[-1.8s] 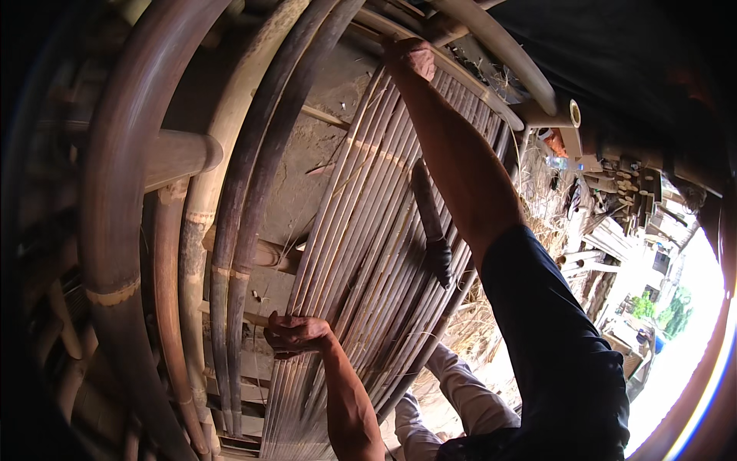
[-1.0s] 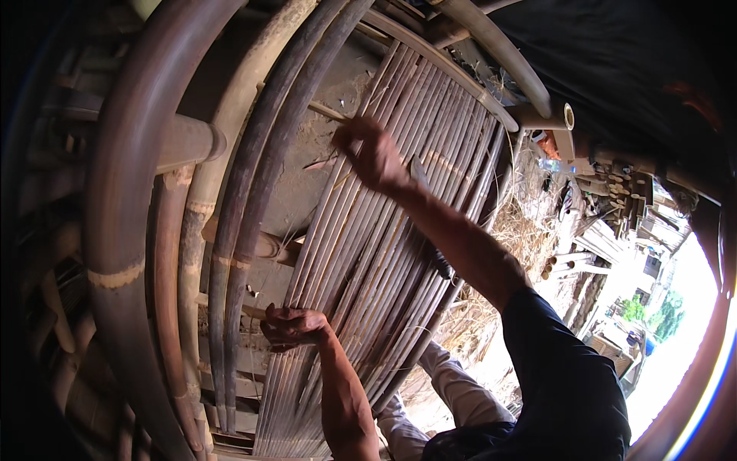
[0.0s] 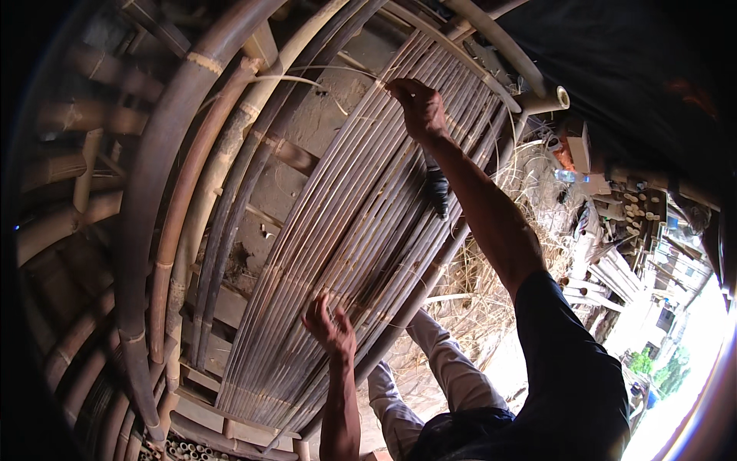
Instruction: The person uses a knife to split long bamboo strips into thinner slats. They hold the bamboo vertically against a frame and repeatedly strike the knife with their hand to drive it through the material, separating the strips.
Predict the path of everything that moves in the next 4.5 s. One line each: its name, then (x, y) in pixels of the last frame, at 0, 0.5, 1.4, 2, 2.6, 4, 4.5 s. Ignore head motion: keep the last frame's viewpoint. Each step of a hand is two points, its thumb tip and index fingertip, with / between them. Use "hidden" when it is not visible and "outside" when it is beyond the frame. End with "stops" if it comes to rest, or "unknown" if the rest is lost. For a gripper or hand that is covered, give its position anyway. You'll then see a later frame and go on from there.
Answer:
large knife with black handle: (435, 179) (435, 179) (435, 179) (435, 179) (435, 179) (499, 300) (465, 415)
long bamboo slat: hidden hidden hidden hidden hidden (390, 311) (403, 438)
left hand: (339, 307)/(326, 295) (284, 317)/(272, 311) (269, 267)/(256, 262) (270, 257)/(276, 260) (267, 263)/(258, 263) (379, 338)/(371, 342) outside/(391, 448)
right hand: (394, 89)/(390, 83) (561, 172)/(560, 154) (470, 228)/(476, 205) (395, 94)/(400, 85) (479, 162)/(481, 136) (494, 331)/(498, 326) (478, 437)/(472, 418)

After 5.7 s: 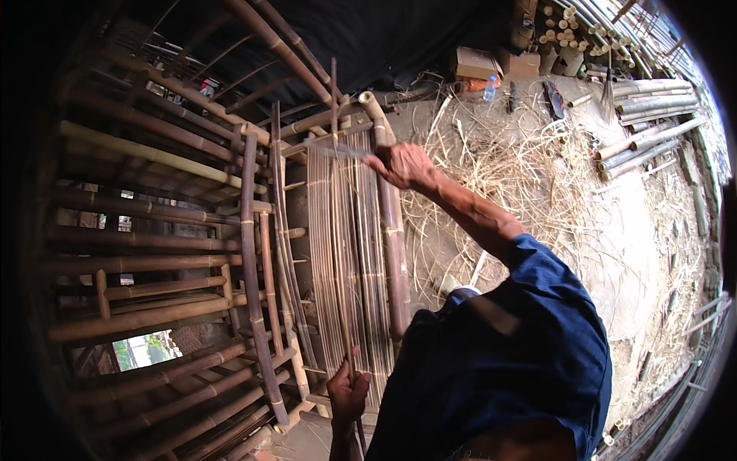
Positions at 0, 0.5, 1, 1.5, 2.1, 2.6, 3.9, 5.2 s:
large knife with black handle: (351, 153) (378, 92) (409, 122) (355, 215) (381, 119) (410, 53) (415, 69) (364, 133)
long bamboo slat: (342, 277) (358, 255) (345, 265) (344, 254) (361, 275) (379, 256) (377, 240) (360, 256)
left hand: (366, 373)/(353, 348) (358, 384)/(349, 360) (355, 333)/(347, 315) (368, 272)/(339, 250) (375, 375)/(352, 346) (366, 391)/(352, 370) (362, 392)/(355, 373) (371, 371)/(353, 345)
right hand: (366, 161)/(386, 161) (398, 111)/(406, 111) (408, 123)/(414, 130) (368, 228)/(386, 225) (394, 131)/(410, 143) (421, 64)/(436, 85) (428, 79)/(445, 91) (398, 131)/(412, 138)

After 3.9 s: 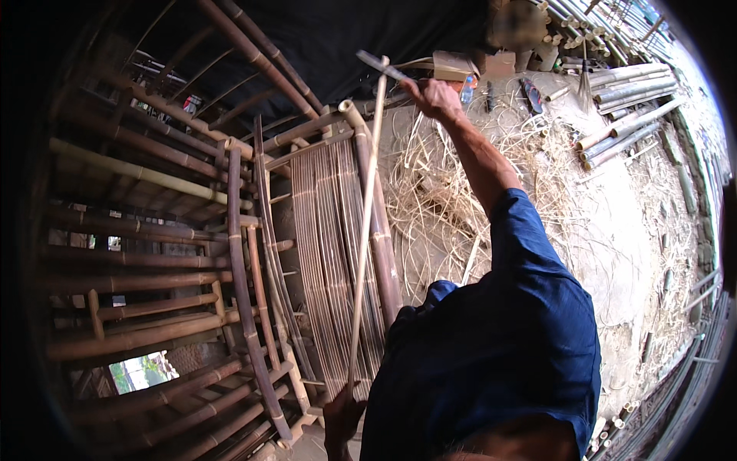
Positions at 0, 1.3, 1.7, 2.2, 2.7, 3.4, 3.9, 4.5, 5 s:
large knife with black handle: (391, 71) (344, 137) (409, 81) (369, 323) (374, 320) (360, 341) (347, 308) (375, 277) (366, 374)
long bamboo slat: (364, 242) (347, 258) (333, 257) (243, 442) (384, 366) (363, 381) (371, 384) (390, 350) (359, 363)
left hand: (361, 396)/(352, 378) (368, 374)/(348, 349) (348, 432)/(329, 419) (263, 429)/(242, 409) (403, 420)/(370, 414) (394, 406)/(379, 392) (410, 434)/(395, 419) (386, 429)/(377, 415) (373, 388)/(373, 373)
right hand: (404, 80)/(422, 91) (378, 132)/(392, 139) (435, 102)/(437, 93) (376, 350)/(378, 345) (366, 346)/(378, 348) (377, 356)/(397, 331) (369, 320)/(396, 301) (370, 303)/(373, 311) (379, 373)/(381, 335)

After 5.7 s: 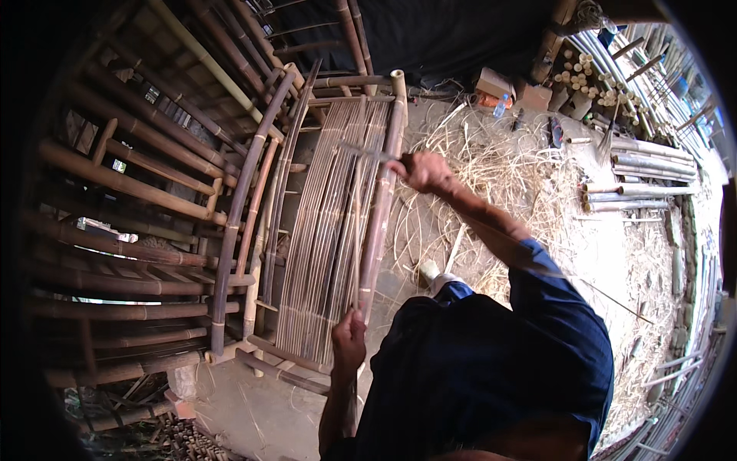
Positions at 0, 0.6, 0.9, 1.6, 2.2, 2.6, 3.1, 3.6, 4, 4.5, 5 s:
large knife with black handle: (374, 154) (427, 166) (395, 177) (387, 171) (372, 159) (393, 121) (421, 94) (354, 169) (402, 102) (452, 71) (407, 119)
long bamboo slat: (357, 242) (358, 222) (376, 221) (369, 186) (369, 175) (382, 165) (393, 164) (364, 155) (382, 168) (381, 152) (381, 173)
left hand: (358, 313)/(363, 305) (356, 280)/(366, 283) (339, 255)/(336, 255) (381, 204)/(375, 200) (381, 215)/(373, 201) (379, 247)/(371, 230) (352, 275)/(344, 271) (361, 187)/(363, 186) (372, 226)/(375, 222) (356, 266)/(353, 261) (361, 203)/(338, 189)
right hand: (389, 175)/(413, 172) (414, 166)/(416, 180) (385, 192)/(386, 201) (399, 177)/(408, 180) (388, 166)/(400, 169) (405, 129)/(419, 145) (409, 104)/(402, 115) (378, 155)/(391, 155) (407, 117)/(419, 134) (452, 78)/(455, 99) (394, 135)/(392, 143)

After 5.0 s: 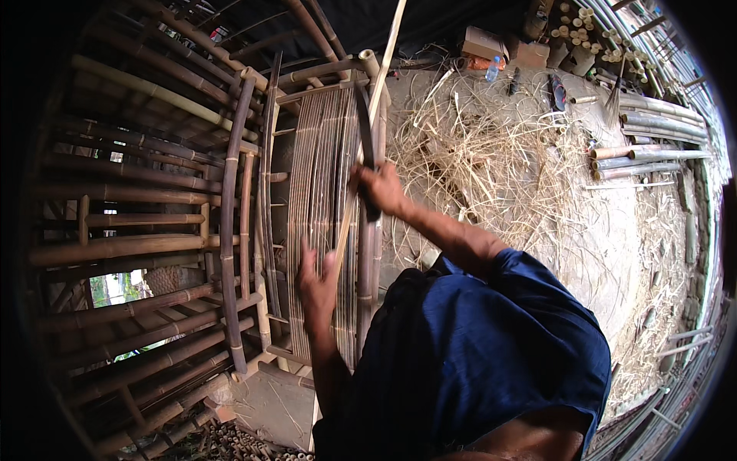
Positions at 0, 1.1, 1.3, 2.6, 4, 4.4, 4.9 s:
large knife with black handle: (367, 144) (336, 209) (366, 106) (332, 180) (378, 120) (348, 216) (378, 130)
long bamboo slat: (347, 219) (334, 235) (353, 216) (338, 217) (364, 226) (342, 226) (345, 210)
left hand: (331, 259)/(306, 242) (349, 293)/(338, 270) (354, 325)/(347, 302) (336, 286)/(341, 271) (353, 313)/(355, 317) (344, 279)/(342, 283) (339, 336)/(343, 342)
right hand: (353, 170)/(354, 177) (352, 201)/(373, 193) (379, 130)/(401, 140) (359, 151)/(378, 145) (380, 138)/(383, 129) (363, 226)/(383, 217) (388, 131)/(412, 132)

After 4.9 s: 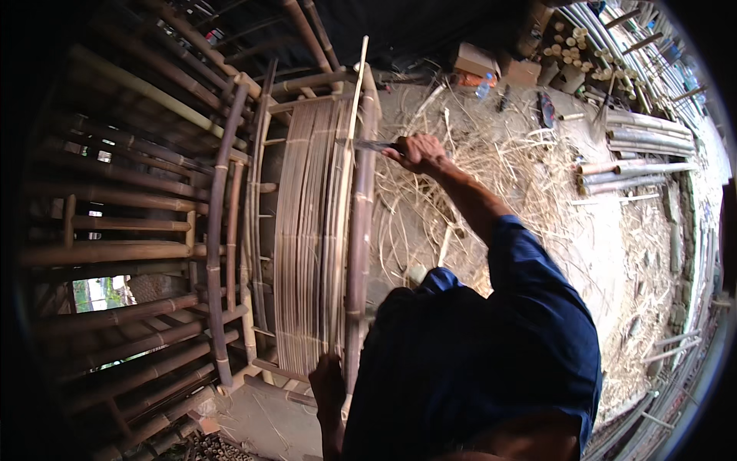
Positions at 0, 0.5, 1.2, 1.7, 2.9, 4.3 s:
large knife with black handle: (374, 145) (379, 136) (343, 229) (343, 223) (444, 83) (368, 198)
long bamboo slat: (340, 225) (348, 212) (331, 241) (332, 252) (349, 244) (213, 352)
left hand: (334, 352)/(337, 357) (337, 380)/(340, 386) (338, 287)/(345, 282) (340, 333)/(349, 335) (338, 385)/(341, 377) (189, 399)/(179, 385)
right hand: (384, 147)/(408, 148) (379, 143)/(374, 173) (357, 216)/(377, 195) (359, 220)/(383, 210) (460, 107)/(471, 110) (366, 198)/(359, 218)

